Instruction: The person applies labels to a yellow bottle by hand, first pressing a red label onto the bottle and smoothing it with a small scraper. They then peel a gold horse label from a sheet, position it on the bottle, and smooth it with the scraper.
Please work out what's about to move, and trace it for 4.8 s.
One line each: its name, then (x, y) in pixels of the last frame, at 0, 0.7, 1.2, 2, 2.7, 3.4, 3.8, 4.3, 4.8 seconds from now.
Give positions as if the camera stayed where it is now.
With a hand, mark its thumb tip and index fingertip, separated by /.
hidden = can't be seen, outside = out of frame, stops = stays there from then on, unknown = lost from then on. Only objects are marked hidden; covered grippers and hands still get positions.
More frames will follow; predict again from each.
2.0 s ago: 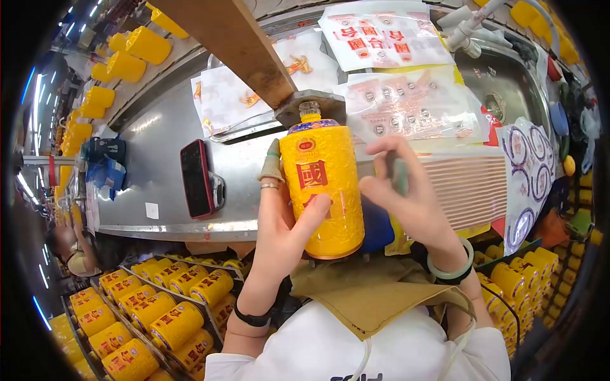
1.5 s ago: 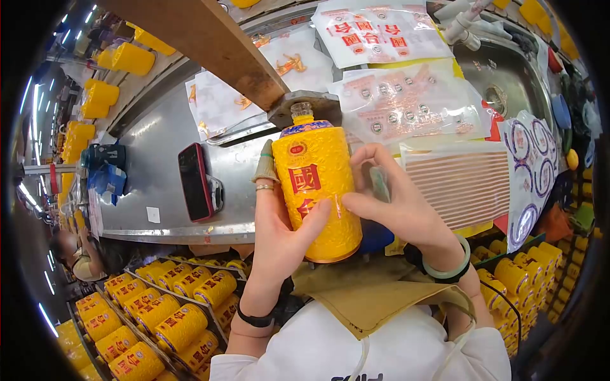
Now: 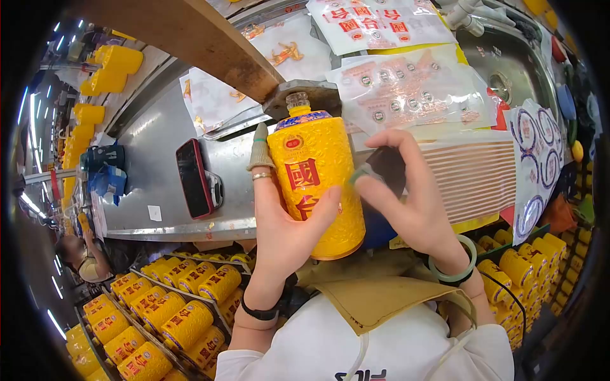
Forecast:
yellow bottle with red characters: (315, 184) (317, 183) (316, 184) (313, 185) (316, 184) (312, 184) (305, 187) (296, 186) (293, 192)
small green and black scraper: (379, 171) (370, 181) (359, 170) (374, 172) (378, 175) (358, 219) (331, 196) (310, 259) (353, 156)
left hand: (336, 187)/(279, 132) (326, 184)/(281, 127) (289, 171)/(272, 129) (329, 191)/(271, 130) (335, 190)/(273, 129) (257, 187)/(256, 142) (226, 215)/(279, 156) (206, 234)/(268, 162) (246, 237)/(272, 160)
right hand: (360, 187)/(372, 150) (354, 196)/(362, 155) (378, 167)/(363, 152) (388, 166)/(372, 141) (389, 174)/(376, 143) (380, 233)/(365, 228) (360, 232)/(334, 222) (315, 287)/(291, 285) (365, 145)/(363, 114)

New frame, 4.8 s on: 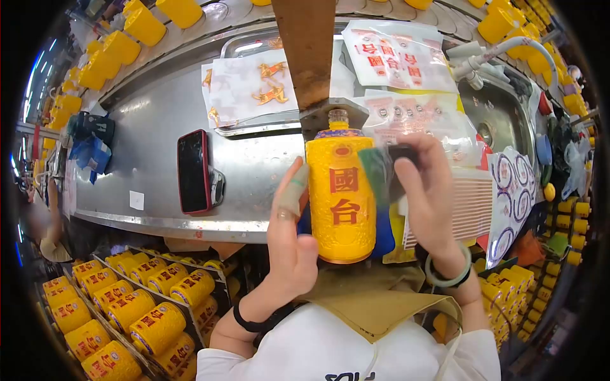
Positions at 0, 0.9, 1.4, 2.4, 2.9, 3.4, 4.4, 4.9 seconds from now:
small green and black scraper: (386, 171) (383, 190) (383, 189) (382, 187) (314, 242) (336, 229) (377, 202) (422, 201)
left hand: (301, 227)/(307, 164) (363, 244)/(349, 201) (362, 237)/(353, 196) (352, 225)/(323, 174) (278, 219)/(280, 173) (261, 234)/(276, 174) (349, 247)/(328, 207) (352, 249)/(311, 194)
right hand: (398, 164)/(400, 139) (391, 176)/(383, 156) (391, 176)/(383, 154) (388, 177)/(380, 158) (340, 269)/(310, 259) (344, 275)/(327, 269) (397, 201)/(392, 190) (410, 208)/(416, 186)

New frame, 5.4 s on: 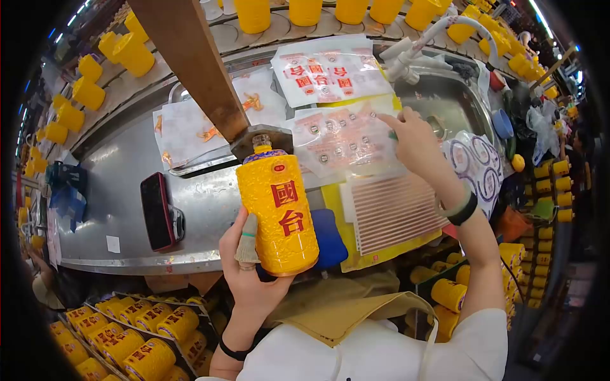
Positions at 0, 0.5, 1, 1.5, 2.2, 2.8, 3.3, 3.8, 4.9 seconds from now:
small green and black scraper: (394, 134) (421, 119) (415, 100) (335, 277) (304, 210) (329, 216) (335, 212) (339, 273) (341, 248)
clear label with round emblem: hidden hidden hidden hidden (287, 257) (290, 249) (286, 246) stops
left hand: (300, 258)/(251, 215) (299, 258)/(254, 215) (299, 258)/(253, 217) (307, 303)/(238, 212) (307, 275)/(253, 213) (306, 273)/(246, 213) (306, 282)/(255, 212) (299, 261)/(246, 209) (283, 254)/(241, 211)
right hand: (400, 137)/(382, 121) (418, 123)/(412, 113) (404, 105)/(411, 104) (329, 255)/(315, 258) (297, 230)/(291, 207) (289, 246)/(309, 219) (296, 237)/(310, 215) (341, 279)/(334, 271) (350, 249)/(346, 236)

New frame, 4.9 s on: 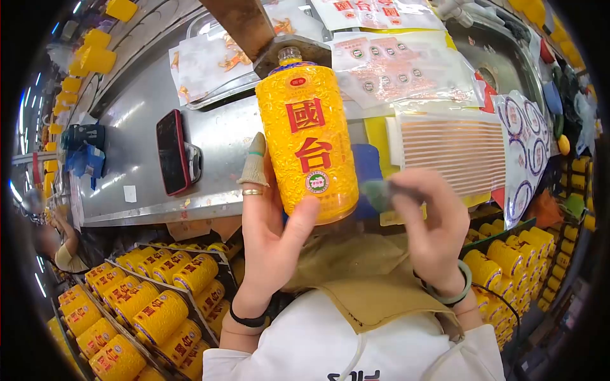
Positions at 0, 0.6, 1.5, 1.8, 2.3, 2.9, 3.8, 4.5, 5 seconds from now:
small green and black scraper: (389, 195) (377, 159) (369, 155) (372, 152) (370, 154) (371, 153) (371, 154) (371, 153) (349, 149)
left hand: (312, 197)/(261, 141) (325, 207)/(270, 138) (333, 212)/(279, 141) stops
right hand: (399, 198)/(397, 179) (335, 176)/(352, 147) (321, 170)/(345, 145) (325, 165)/(346, 144) (324, 171)/(345, 145) (325, 170)/(347, 147) (323, 174)/(345, 146) (323, 173)/(346, 145) (365, 151)/(349, 110)

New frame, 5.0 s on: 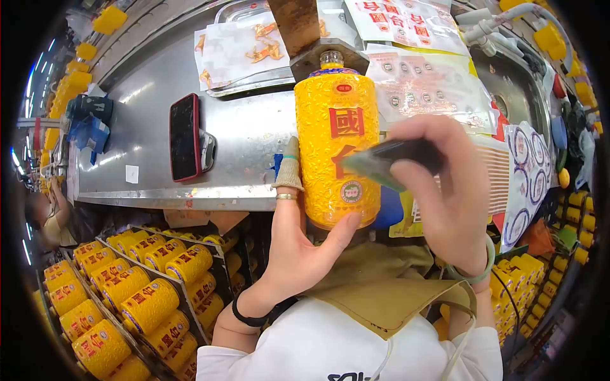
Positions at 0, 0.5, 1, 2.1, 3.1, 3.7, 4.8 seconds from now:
small green and black scraper: (389, 162) (397, 201) (391, 214) (392, 236) (410, 219) (406, 215) (399, 204)
clear label with round emblem: (351, 194) (349, 195) (346, 195) (372, 193) (344, 194) (341, 193) (374, 189)
left hand: (356, 214)/(309, 145) (356, 215)/(302, 142) (352, 223)/(302, 149) (345, 216)/(305, 144) (329, 218)/(318, 196) (341, 210)/(300, 161) (351, 216)/(303, 160)
right hand: (401, 166)/(396, 125) (408, 189)/(413, 164) (404, 200)/(407, 182) (396, 223)/(401, 209) (419, 204)/(423, 193) (422, 199)/(420, 186) (357, 215)/(377, 187)

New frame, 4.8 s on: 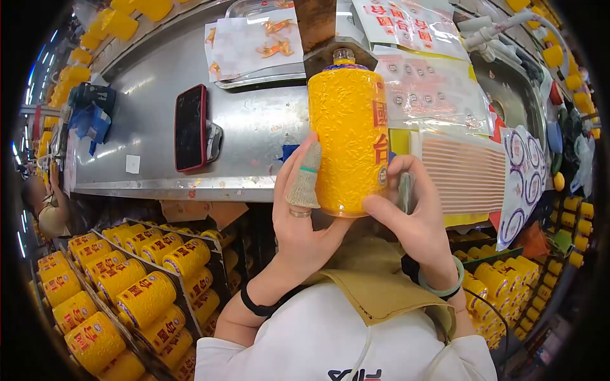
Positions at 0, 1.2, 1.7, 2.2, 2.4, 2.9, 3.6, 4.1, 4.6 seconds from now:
small green and black scraper: (405, 192) (407, 192) (389, 183) (426, 191) (451, 178) (430, 178) (386, 193) (396, 209) (415, 186)
clear label with round emblem: (382, 178) (373, 182) (373, 178) (373, 181) (355, 182) (348, 183) (362, 181) (373, 180) (376, 179)
left hand: (358, 204)/(317, 148) (358, 202)/(308, 128) (363, 211)/(305, 139) (346, 211)/(361, 200) (341, 208)/(349, 202) (352, 205)/(366, 197) (351, 200)/(321, 153) (347, 205)/(312, 154) (357, 202)/(316, 129)
right hand: (366, 201)/(385, 177) (371, 197)/(389, 177) (401, 217)/(392, 207) (410, 222)/(422, 202) (448, 185)/(475, 155) (434, 177)/(451, 153) (395, 223)/(389, 221) (405, 208)/(414, 197) (423, 181)/(430, 157)

